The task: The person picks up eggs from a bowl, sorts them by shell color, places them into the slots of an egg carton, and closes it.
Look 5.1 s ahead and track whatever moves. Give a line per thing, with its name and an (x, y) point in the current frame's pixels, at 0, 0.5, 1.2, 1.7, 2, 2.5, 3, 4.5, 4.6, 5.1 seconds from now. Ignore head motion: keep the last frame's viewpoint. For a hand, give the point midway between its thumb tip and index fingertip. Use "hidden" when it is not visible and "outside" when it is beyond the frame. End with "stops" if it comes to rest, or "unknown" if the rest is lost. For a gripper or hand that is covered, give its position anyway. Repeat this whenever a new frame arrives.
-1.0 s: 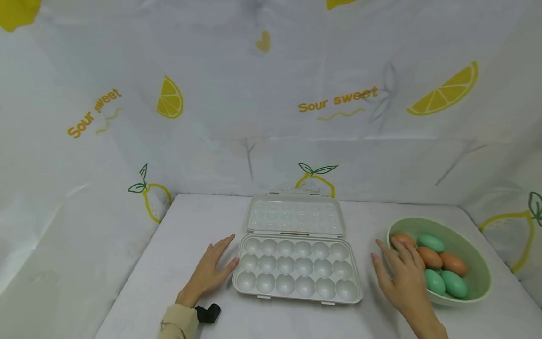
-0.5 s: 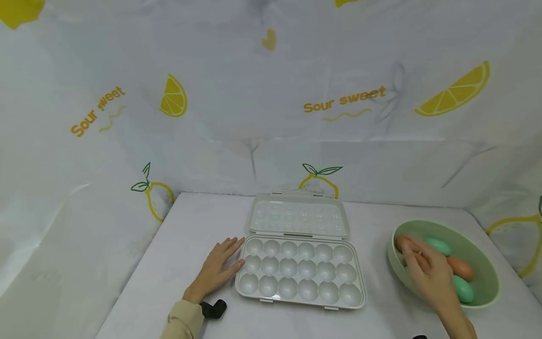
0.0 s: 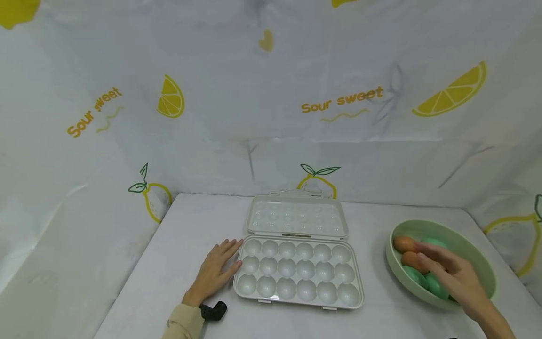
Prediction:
green egg: (414, 276) (414, 276) (413, 274) (410, 269) (407, 260) (402, 245) (339, 239) (252, 245) stops
right hand: (426, 251) (424, 273) (418, 276) (409, 271) (410, 264) (409, 243) (344, 241) (256, 245) stops

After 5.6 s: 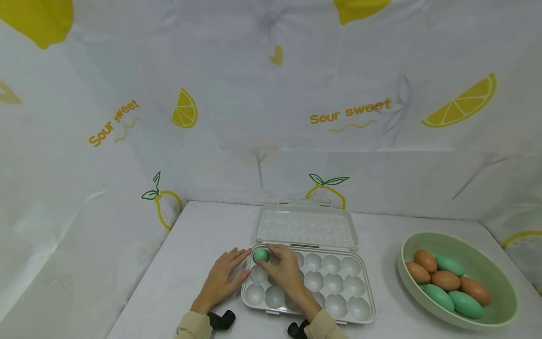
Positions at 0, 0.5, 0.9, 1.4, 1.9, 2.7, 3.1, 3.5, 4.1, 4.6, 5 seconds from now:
green egg: (438, 297) (438, 297) (438, 297) (438, 297) (438, 297) (438, 297) (434, 292) (434, 289) (437, 264) (388, 250) (346, 246)
right hand: (267, 254) (293, 260) (334, 264) (376, 264) (434, 275) (445, 293) (438, 296) (437, 289) (443, 265) (399, 249) (352, 247)

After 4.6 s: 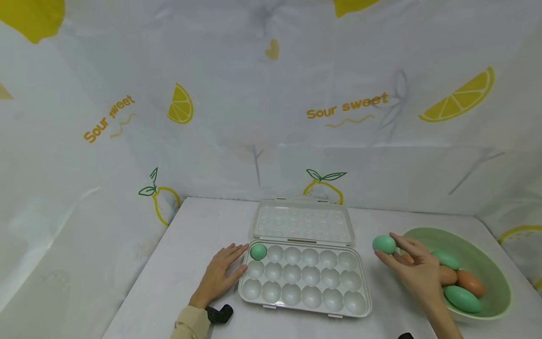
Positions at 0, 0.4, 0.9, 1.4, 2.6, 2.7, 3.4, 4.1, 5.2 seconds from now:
green egg: (384, 245) (342, 241) (296, 243) (276, 250) stops
right hand: (395, 245) (348, 242) (301, 245) (280, 252) (283, 253) (284, 253) (324, 251) (384, 255) (466, 286)

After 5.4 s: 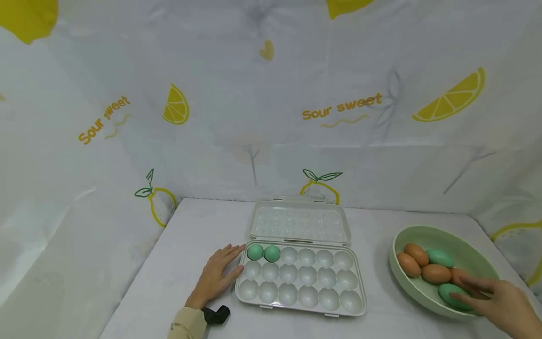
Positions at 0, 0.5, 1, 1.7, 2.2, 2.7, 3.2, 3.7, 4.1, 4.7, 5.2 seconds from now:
green egg: (455, 297) (453, 295) (448, 295) (445, 289) (447, 279) (439, 263) (404, 248) (368, 243) (342, 243) (309, 246) (291, 249)
right hand: (461, 287) (455, 292) (451, 292) (448, 282) (455, 279) (449, 263) (414, 248) (377, 245) (349, 245) (316, 248) (295, 250)

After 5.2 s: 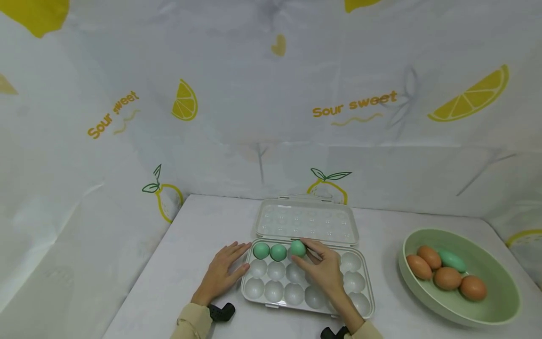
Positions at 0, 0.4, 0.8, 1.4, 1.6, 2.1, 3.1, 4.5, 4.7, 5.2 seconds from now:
right hand: (302, 250) (300, 251) (299, 255) (300, 256) (300, 255) (304, 253) (365, 235) (451, 250) (459, 254) (462, 255)

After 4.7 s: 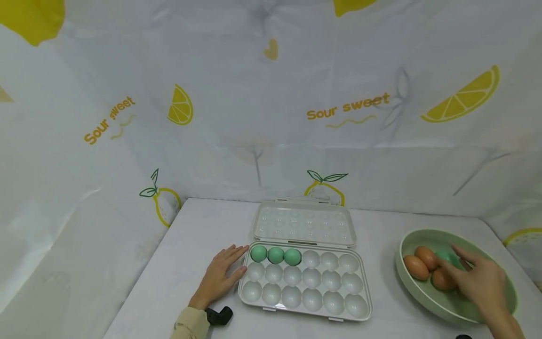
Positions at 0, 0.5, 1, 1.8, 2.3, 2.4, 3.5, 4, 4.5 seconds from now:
green egg: (449, 259) (448, 259) (445, 260) (441, 251) (432, 244) (427, 244) (371, 239) (336, 242) (315, 249)
right hand: (456, 254) (458, 255) (451, 258) (452, 249) (439, 244) (436, 243) (380, 239) (342, 243) (322, 251)

